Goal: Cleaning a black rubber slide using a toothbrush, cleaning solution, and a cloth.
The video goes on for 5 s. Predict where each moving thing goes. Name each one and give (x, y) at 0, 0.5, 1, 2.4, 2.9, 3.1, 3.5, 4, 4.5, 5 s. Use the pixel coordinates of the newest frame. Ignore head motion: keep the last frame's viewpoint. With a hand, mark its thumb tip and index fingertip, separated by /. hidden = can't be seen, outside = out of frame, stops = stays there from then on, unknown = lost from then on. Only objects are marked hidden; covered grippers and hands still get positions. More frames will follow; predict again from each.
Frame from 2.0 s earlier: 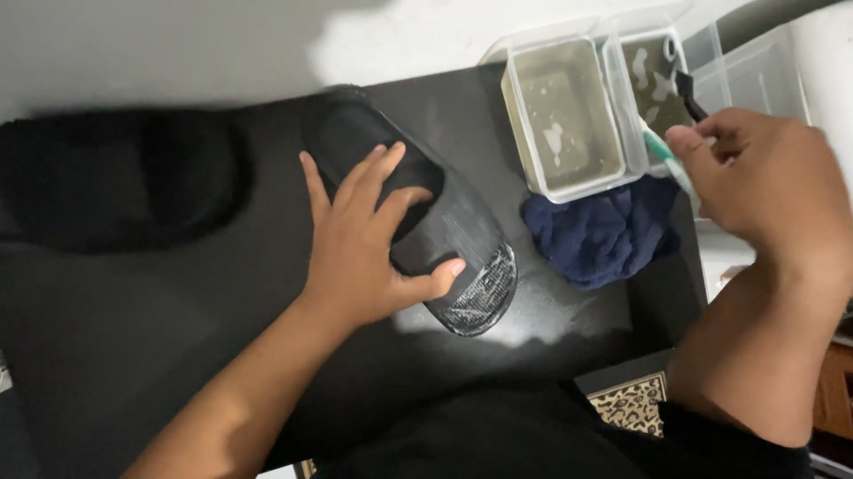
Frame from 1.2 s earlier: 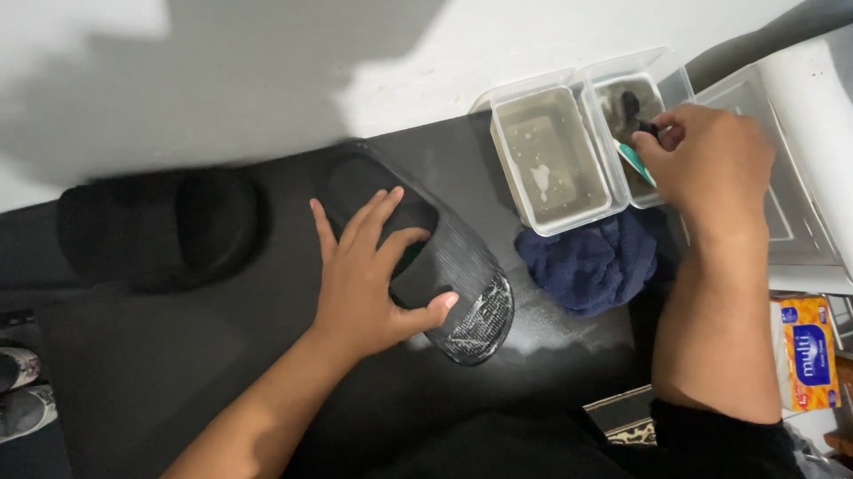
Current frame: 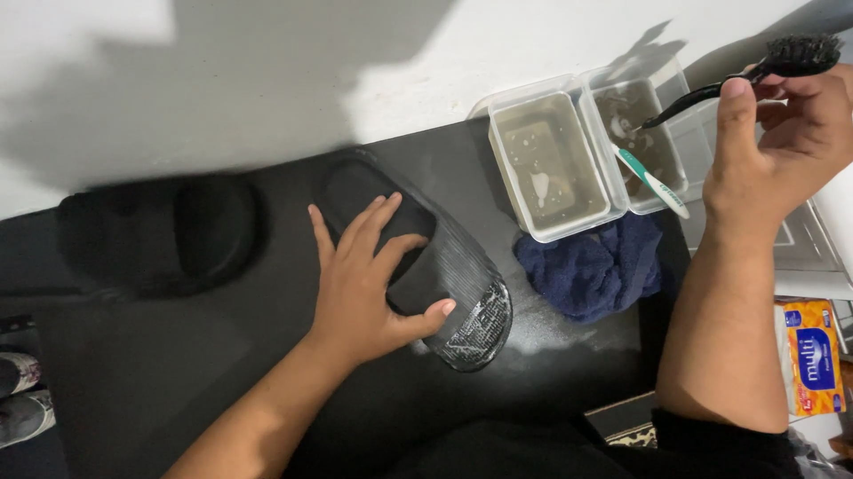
black scrub brush: (740, 81) (735, 87) (735, 86) (750, 90) (541, 360) (516, 344) (489, 342) (482, 354) (498, 357) (521, 346)
right hand: (743, 76)/(774, 92) (752, 86)/(782, 91) (753, 84)/(781, 89) (789, 165)/(745, 161) (569, 388)/(529, 339) (540, 349)/(504, 323) (502, 349)/(511, 360) (502, 359)/(495, 335) (516, 369)/(508, 337) (528, 364)/(524, 333)

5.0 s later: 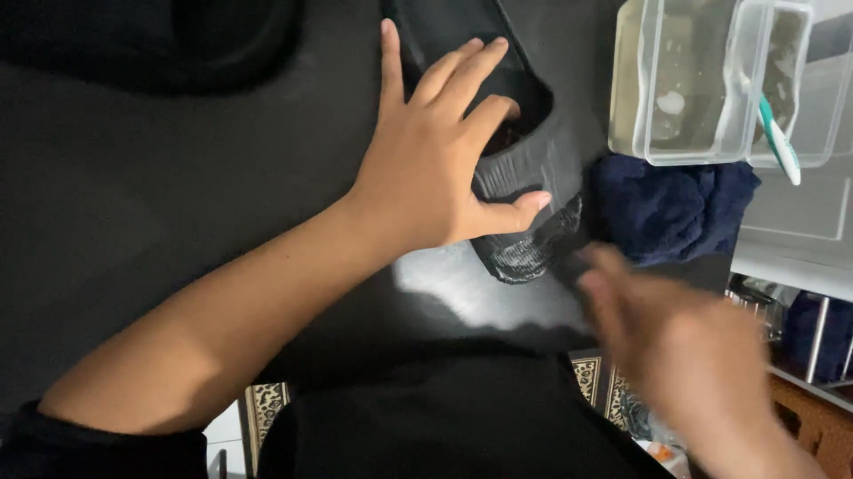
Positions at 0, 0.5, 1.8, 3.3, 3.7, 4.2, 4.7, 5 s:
black scrub brush: (580, 273) (579, 277) (597, 255) (541, 274) (547, 243) (553, 227) (558, 217) (595, 210)
right hand: (586, 293)/(585, 260) (593, 300)/(587, 260) (613, 283)/(611, 251) (557, 278)/(560, 261) (559, 251)/(568, 226) (556, 240)/(566, 209) (553, 235)/(567, 205) (582, 236)/(585, 202)

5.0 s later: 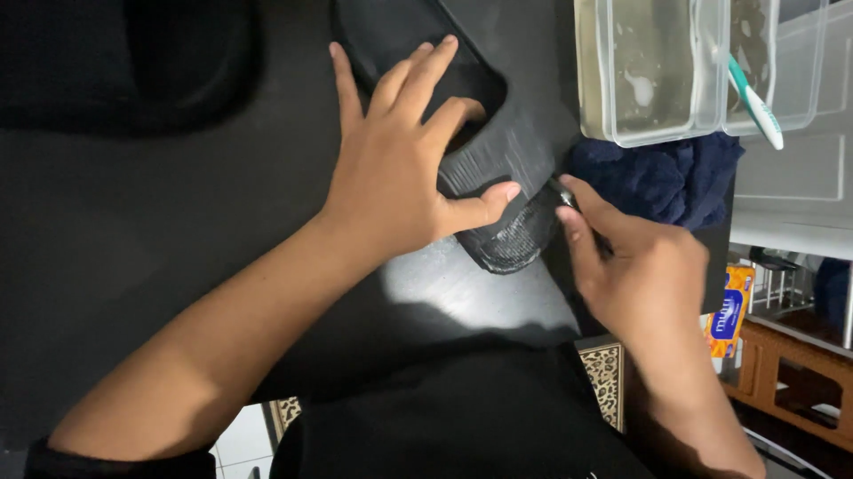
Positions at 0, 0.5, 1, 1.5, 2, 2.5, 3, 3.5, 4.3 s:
black scrub brush: (569, 201) (516, 251) (550, 196) (514, 245) (578, 217) (544, 283) (577, 239) (562, 280) (591, 253)
left hand: (513, 189)/(473, 121) (510, 192)/(472, 109) (511, 192)/(473, 101) (511, 193)/(475, 98) (510, 194)/(478, 93) (508, 195)/(477, 96) (505, 195)/(474, 98) (506, 194)/(472, 96) (489, 221)/(504, 144)
right hand: (558, 228)/(560, 193) (528, 263)/(522, 245) (545, 218)/(552, 186) (519, 260)/(521, 229) (569, 247)/(569, 210) (559, 301)/(549, 259) (591, 261)/(587, 235) (583, 297)/(577, 258) (604, 271)/(589, 251)

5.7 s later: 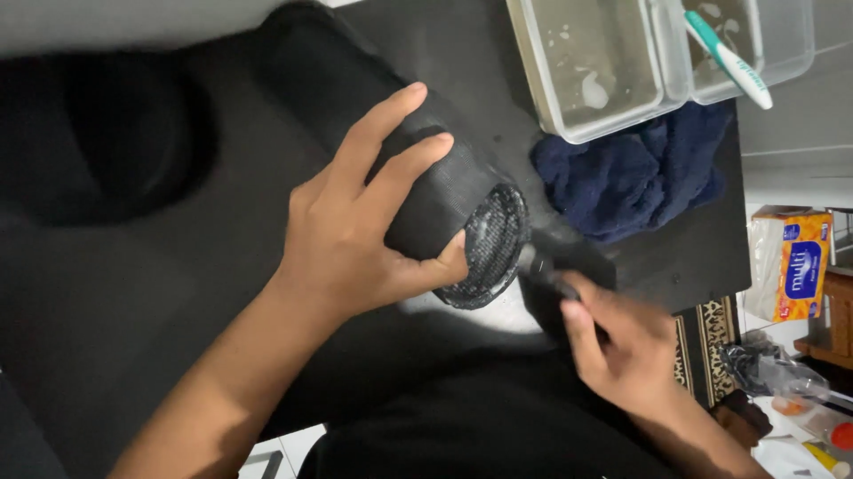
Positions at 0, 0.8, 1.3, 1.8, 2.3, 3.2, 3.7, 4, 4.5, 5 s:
black ribbed rubber slide: (393, 157) (396, 149) (397, 149) (394, 183) (411, 237) (423, 225) (439, 187) (430, 191) (415, 232) (381, 210)
black scrub brush: (568, 291) (845, 64) (795, 46) (805, 113) outside (652, 273) (622, 258) (629, 238) (807, 42) (750, 31)
left hand: (460, 217)/(442, 147) (462, 214)/(454, 151) (487, 258)/(456, 151) (432, 302)/(461, 161) (460, 325)/(480, 200) (483, 291)/(451, 165) (506, 238)/(444, 127) (503, 245)/(439, 135) (473, 311)/(450, 186) (467, 342)/(428, 179)
right hand: (569, 307)/(562, 278) (808, 85)/(836, 83) (794, 55)/(807, 53) (809, 121)/(829, 114) outside (641, 274)/(642, 258) (616, 274)/(634, 248) (643, 243)/(671, 222) (828, 58)/(831, 7) (838, 164)/(813, 164)

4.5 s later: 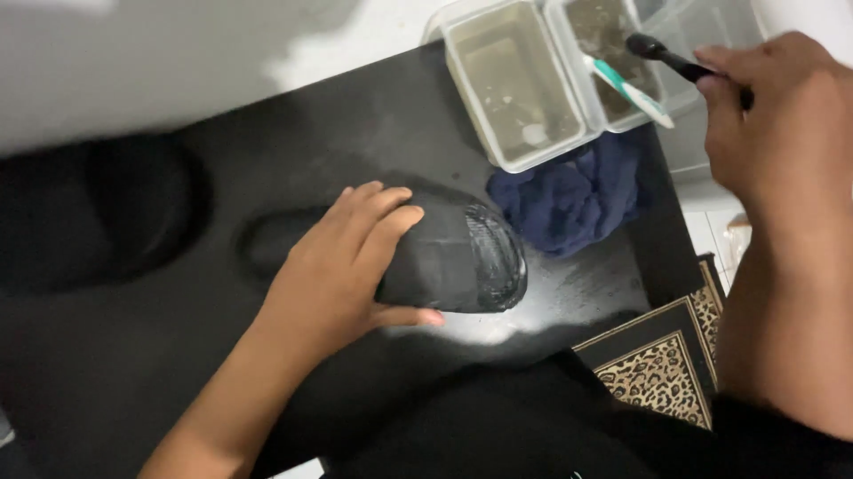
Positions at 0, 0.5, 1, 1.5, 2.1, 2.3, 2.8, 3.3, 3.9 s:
black ribbed rubber slide: (386, 255) (355, 240) (346, 228) (341, 222) stops
black scrub brush: (693, 72) (652, 66) stops
navy blue cloth: (566, 194) (566, 194) (537, 228) (452, 276) (483, 282) (472, 256) (447, 306) (470, 316) (480, 270)
left hand: (445, 322)/(412, 213) (443, 352)/(392, 208) (411, 287)/(392, 186) (408, 278)/(394, 194) (407, 274)/(391, 204) (405, 273)/(391, 202) (404, 273)/(388, 203) (398, 273)/(387, 207) (396, 268)/(384, 204)
right hand: (714, 82)/(707, 44) (733, 165)/(718, 167) (556, 261)/(564, 241) (445, 305)/(446, 262) (513, 319)/(469, 264) (491, 291)/(461, 242) (463, 320)/(444, 281) (507, 356)/(504, 357) (488, 257)/(504, 275)

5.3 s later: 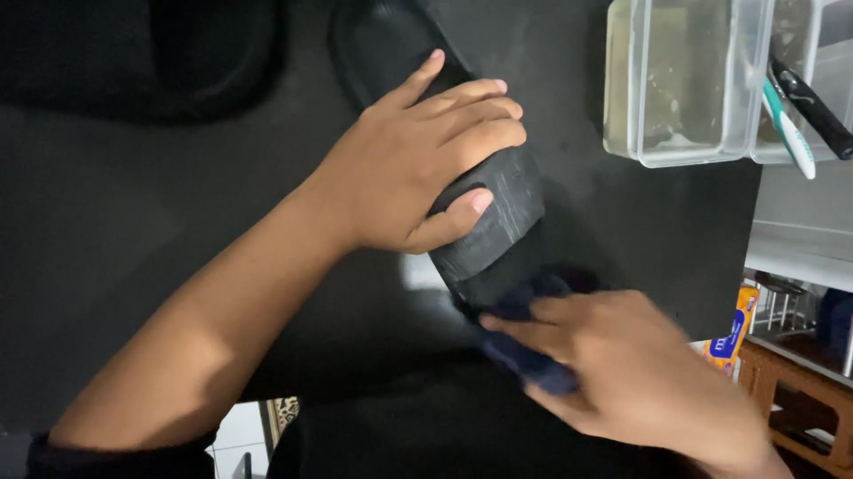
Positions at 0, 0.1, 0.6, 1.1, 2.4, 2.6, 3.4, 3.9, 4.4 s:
black ribbed rubber slide: (450, 160) (451, 156) (452, 154) (450, 155) (454, 226) (456, 227) (464, 216) (452, 217) (456, 214)
navy blue cloth: (529, 333) (541, 323) (509, 305) (523, 297) (641, 302) (633, 300) (472, 297) (448, 243) (480, 332)
left hand: (485, 197)/(516, 137) (486, 198)/(518, 138) (489, 197)/(519, 136) (497, 250)/(525, 116) (489, 297)/(434, 130) (494, 301)/(470, 133) (487, 132)/(439, 130) (474, 144)/(431, 131) (480, 124)/(432, 135)
right hand: (525, 376)/(487, 309) (538, 345)/(511, 286) (522, 341)/(486, 273) (525, 326)/(510, 282) (646, 327)/(625, 290) (633, 321)/(614, 286) (508, 355)/(486, 289) (455, 253)/(497, 270) (559, 382)/(472, 356)

